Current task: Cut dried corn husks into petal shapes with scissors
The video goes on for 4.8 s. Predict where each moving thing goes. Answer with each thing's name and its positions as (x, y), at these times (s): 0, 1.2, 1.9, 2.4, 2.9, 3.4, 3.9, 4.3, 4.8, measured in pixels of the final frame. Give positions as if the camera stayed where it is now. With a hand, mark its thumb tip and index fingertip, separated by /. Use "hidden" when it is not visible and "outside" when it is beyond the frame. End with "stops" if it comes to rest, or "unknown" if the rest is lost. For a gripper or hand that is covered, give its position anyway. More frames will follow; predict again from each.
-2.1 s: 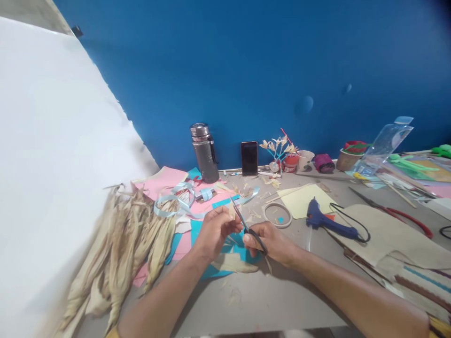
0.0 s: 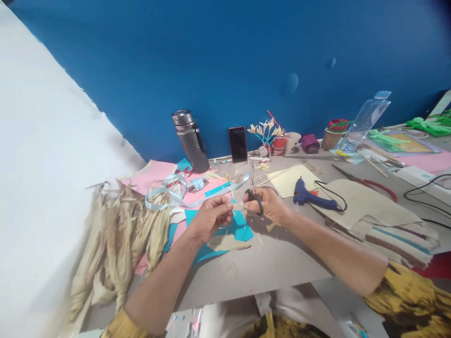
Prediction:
black-handled scissors: (252, 191) (250, 187) (252, 192) (244, 200) (236, 211) (237, 210) (254, 189) (251, 193) (239, 199)
small corn husk petal: (237, 206) (228, 194) (240, 203) (224, 197) (219, 195) (218, 196) (236, 201) (241, 210) (226, 189)
left hand: (234, 204)/(228, 209) (230, 198)/(225, 201) (240, 205)/(237, 209) (225, 196)/(220, 201) (221, 194)/(220, 199) (221, 194)/(218, 199) (239, 204)/(234, 205) (240, 210)/(234, 213) (226, 196)/(223, 201)
right hand: (242, 206)/(245, 203) (241, 201)/(246, 202) (241, 208)/(243, 204) (237, 212)/(244, 218) (232, 226)/(245, 230) (232, 222)/(246, 229) (240, 205)/(243, 198) (243, 208)/(243, 204) (238, 207)/(239, 222)

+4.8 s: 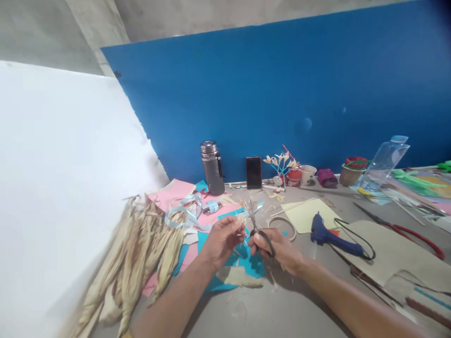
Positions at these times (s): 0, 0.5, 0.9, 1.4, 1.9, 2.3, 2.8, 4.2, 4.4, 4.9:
black-handled scissors: (255, 228) (251, 237) (251, 236) (255, 243) (251, 232) (264, 233) (282, 264) (289, 271) stops
small corn husk petal: (243, 216) (239, 218) (239, 220) (254, 237) (248, 224) (236, 215) (253, 212) (280, 232) (281, 234) (280, 229)
left hand: (243, 223)/(239, 227) (242, 222)/(240, 227) (242, 222)/(239, 228) (256, 238)/(252, 244) (248, 225)/(245, 230) (239, 218)/(234, 215) (255, 219)/(252, 210) (273, 222)/(280, 236) (284, 234)/(280, 244) (278, 224)/(278, 236)
right hand: (254, 236)/(253, 253) (248, 246)/(255, 265) (250, 247)/(259, 264) (245, 257)/(256, 264) (254, 239)/(255, 246) (275, 246)/(283, 250) (303, 285)/(297, 285) (287, 228)/(290, 243) (285, 228)/(288, 244) (286, 224)/(289, 239)

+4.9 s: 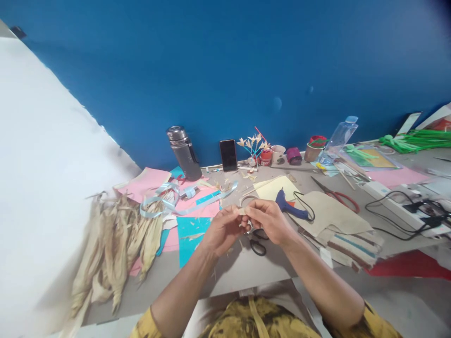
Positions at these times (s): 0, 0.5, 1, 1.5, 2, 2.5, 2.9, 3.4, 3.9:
black-handled scissors: (254, 240) (254, 240) (254, 240) (254, 240) (254, 240) (247, 235) (241, 232) (228, 207) (235, 179)
small corn husk petal: (241, 211) (236, 199) hidden hidden hidden hidden hidden hidden hidden
long corn husk piece: (214, 248) (214, 248) (214, 248) (214, 248) (219, 244) (197, 229) (194, 210) (219, 198) (201, 188)
left hand: (239, 208)/(240, 217) (239, 193)/(235, 196) (247, 172)/(243, 174) (204, 145)/(208, 149) (208, 245)/(213, 239) (198, 230)/(198, 233) (197, 214)/(196, 220) (222, 200)/(223, 203) (195, 194)/(200, 195)
right hand: (245, 207)/(248, 218) (252, 207)/(246, 211) (274, 249)/(269, 252) (271, 253)/(268, 255) (264, 242)/(260, 238) (260, 243)/(258, 243) (248, 237)/(248, 236) (227, 211)/(228, 211) (239, 188)/(229, 191)

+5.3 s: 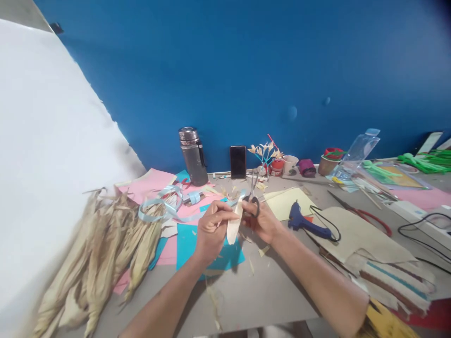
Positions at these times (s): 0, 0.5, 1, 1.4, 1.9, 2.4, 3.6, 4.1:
black-handled scissors: (252, 195) (254, 196) (256, 195) (241, 214) (238, 221) (233, 226) (253, 200) (253, 200)
long corn husk piece: (235, 222) (238, 214) (236, 215) (211, 198) (214, 203) (212, 206) (240, 218) (237, 216)
left hand: (232, 216)/(240, 218) (242, 220)/(237, 223) (240, 218)/(235, 222) (214, 201)/(214, 205) (220, 206)/(222, 209) (216, 205)/(216, 208) (241, 224)/(231, 227) (241, 221)/(233, 227)
right hand: (242, 203)/(244, 205) (242, 208)/(246, 205) (243, 205)/(248, 203) (236, 223)/(236, 221) (234, 231)/(243, 235) (232, 237)/(249, 239) (240, 213)/(244, 208) (239, 212)/(244, 209)

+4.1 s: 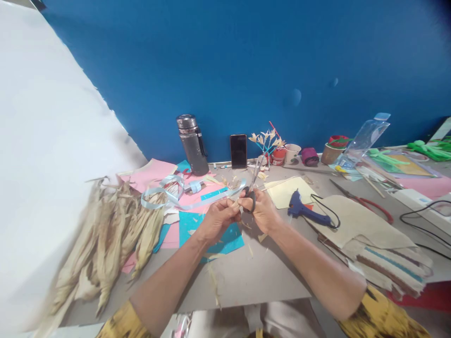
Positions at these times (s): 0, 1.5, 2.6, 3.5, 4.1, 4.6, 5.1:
black-handled scissors: (252, 188) (232, 208) (231, 208) (250, 191) (237, 203) (232, 212) (233, 212)
long corn husk piece: (236, 203) (216, 192) (217, 194) (232, 203) (218, 195) (214, 194) (213, 194)
left hand: (240, 207)/(232, 214) (218, 191)/(217, 198) (221, 195)/(219, 203) (233, 205)/(229, 204) (220, 196)/(217, 201) stops
right hand: (238, 199)/(243, 196) (228, 214)/(234, 228) (229, 214)/(233, 228) (237, 201)/(238, 198) (231, 210)/(237, 222) (229, 223)/(241, 232) (230, 226)/(241, 234)

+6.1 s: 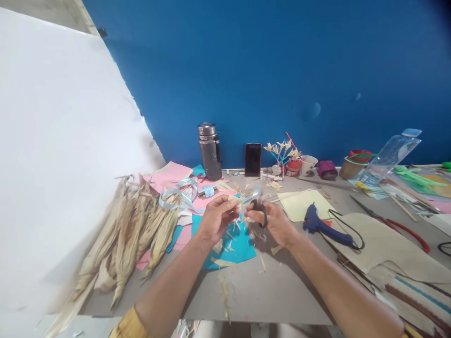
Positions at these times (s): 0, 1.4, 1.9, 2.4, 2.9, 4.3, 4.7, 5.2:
black-handled scissors: (259, 204) (245, 216) (244, 219) (244, 219) (244, 218) (244, 218) (245, 216) (243, 220)
right hand: (248, 212)/(248, 212) (243, 221)/(243, 235) (238, 229)/(248, 241) (238, 229)/(249, 243) (240, 225)/(244, 240) (238, 226)/(249, 241) (240, 223)/(244, 239) (238, 230)/(249, 244)

